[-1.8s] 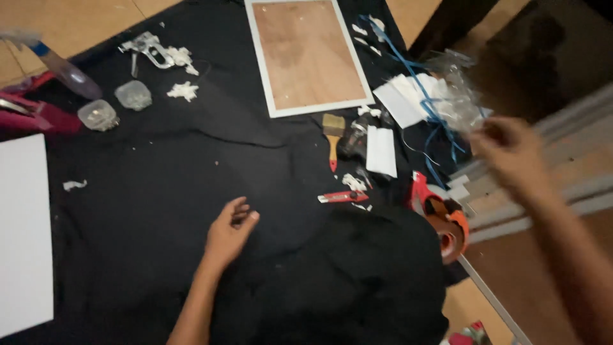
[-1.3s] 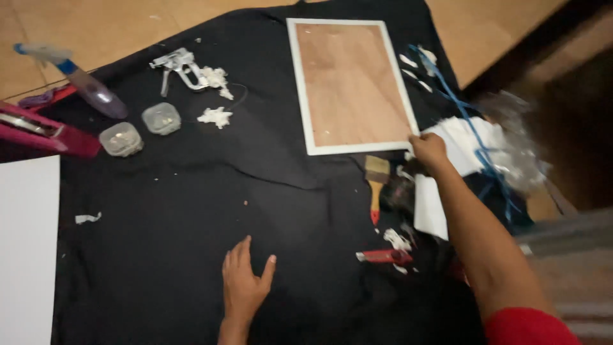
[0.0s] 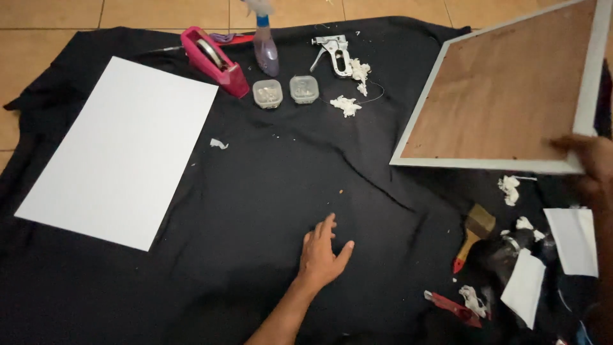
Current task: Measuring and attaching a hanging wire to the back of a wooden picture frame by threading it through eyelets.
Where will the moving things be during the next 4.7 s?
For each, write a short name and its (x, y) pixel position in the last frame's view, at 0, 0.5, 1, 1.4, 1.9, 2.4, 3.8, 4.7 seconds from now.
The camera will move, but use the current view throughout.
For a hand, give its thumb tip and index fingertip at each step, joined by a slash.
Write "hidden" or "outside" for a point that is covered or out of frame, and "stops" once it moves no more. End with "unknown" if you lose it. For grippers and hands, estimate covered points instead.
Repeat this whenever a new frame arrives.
white-edged picture frame with wooden backing: (508, 94) (529, 113) (369, 221) (335, 213) (322, 204) (326, 214) (349, 237) (347, 215)
red utility knife: (453, 309) (453, 309) (453, 309) (453, 309) (453, 309) (453, 309) (482, 294) (462, 240)
left hand: (348, 244)/(331, 215) (346, 230)/(323, 218) (207, 221)/(248, 222) (269, 259)/(287, 256) (281, 249)/(290, 250) (294, 251)/(307, 246) (301, 257)/(309, 252) (246, 202)/(237, 202)
right hand: (559, 141)/(558, 147) outside (538, 185)/(536, 170) (448, 156)/(464, 137) (398, 149)/(411, 147) (417, 182)/(413, 169) (465, 293)/(471, 282) (451, 245)/(456, 247)

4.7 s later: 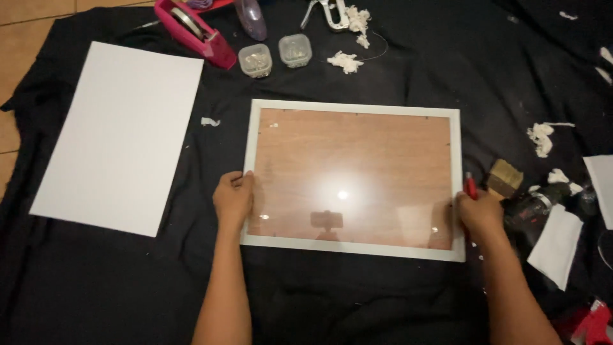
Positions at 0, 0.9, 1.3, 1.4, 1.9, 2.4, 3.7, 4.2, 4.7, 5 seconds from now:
white-edged picture frame with wooden backing: (353, 177) (331, 174) (331, 177) (332, 176) (330, 186) stops
red utility knife: (471, 189) (466, 172) (454, 165) (453, 165) (456, 161) (435, 145) (440, 166) (441, 166) (444, 175) (472, 195)
left hand: (250, 175)/(241, 177) (249, 183)/(224, 175) (249, 183)/(226, 178) (250, 184)/(226, 178) (325, 223)/(306, 174) (332, 259)/(331, 196) (324, 254)/(329, 195) (324, 253)/(328, 194) (325, 251)/(328, 192) (330, 248)/(327, 191)
right hand: (460, 195)/(465, 199) (464, 178)/(458, 156) (447, 178)/(448, 162) (452, 173)/(450, 165) (449, 169)/(453, 153) (439, 159)/(439, 139) (436, 172)/(435, 157) (438, 183)/(437, 161) (440, 187)/(440, 165) (461, 197)/(464, 179)

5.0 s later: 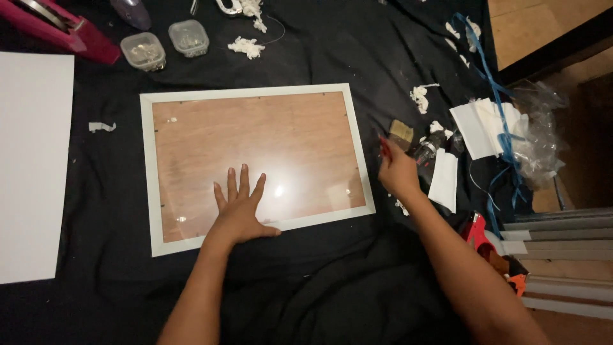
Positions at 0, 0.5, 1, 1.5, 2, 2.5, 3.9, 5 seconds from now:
white-edged picture frame with wooden backing: (257, 167) (265, 165) (260, 158) (251, 117) (266, 152) (276, 143) (291, 175) (269, 146)
left hand: (274, 232)/(261, 176) (174, 177)/(145, 177) (147, 166)/(141, 181) (14, 217)/(59, 166) (68, 197)/(107, 166) (98, 174)/(134, 161) (35, 227)/(91, 149) (151, 159)/(81, 135)
right hand: (384, 159)/(385, 143) (361, 162)/(366, 156) (366, 134)/(371, 138) (460, 98)/(434, 99) (409, 140)/(397, 122) (417, 134)/(404, 109) (433, 133)/(410, 129) (395, 120)/(407, 115)

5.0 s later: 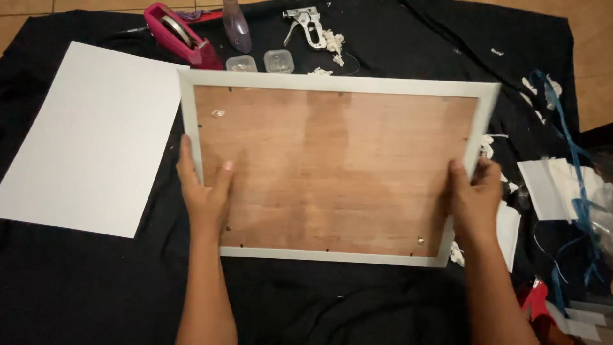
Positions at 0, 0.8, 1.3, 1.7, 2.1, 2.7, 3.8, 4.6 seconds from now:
white-edged picture frame with wooden backing: (332, 171) (317, 178) (314, 181) (314, 181) (314, 181) (319, 191) (306, 180) (306, 180)
red utility knife: (448, 202) (448, 202) (448, 202) (448, 202) (448, 202) (448, 202) (417, 164) (401, 163)
left hand: (233, 166)/(188, 139) (246, 172)/(212, 149) (335, 232)/(321, 202) (376, 292)/(358, 291) (387, 319)/(361, 314) (345, 259)/(342, 206) (378, 238)/(364, 197) (375, 260)/(365, 195)
right hand: (455, 166)/(468, 163) (405, 182)/(414, 157) (446, 217)/(443, 197) outside outside (405, 216)/(412, 214) (412, 179)/(418, 161) (405, 182)/(406, 166)

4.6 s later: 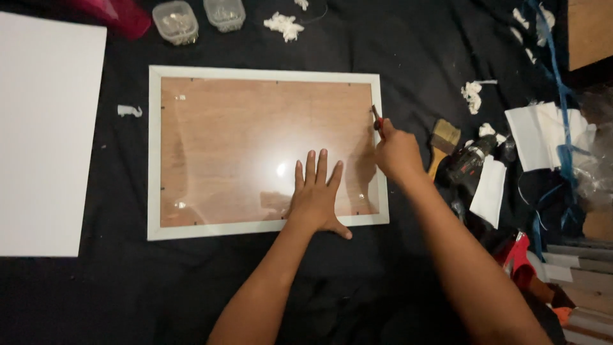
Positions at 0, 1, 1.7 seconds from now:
red utility knife: (377, 123) (383, 151) (385, 174)
left hand: (352, 234)/(338, 163) (340, 230)/(341, 162) (341, 229)/(340, 162)
right hand: (382, 143)/(383, 124) (389, 170)/(389, 152) (389, 190)/(388, 173)

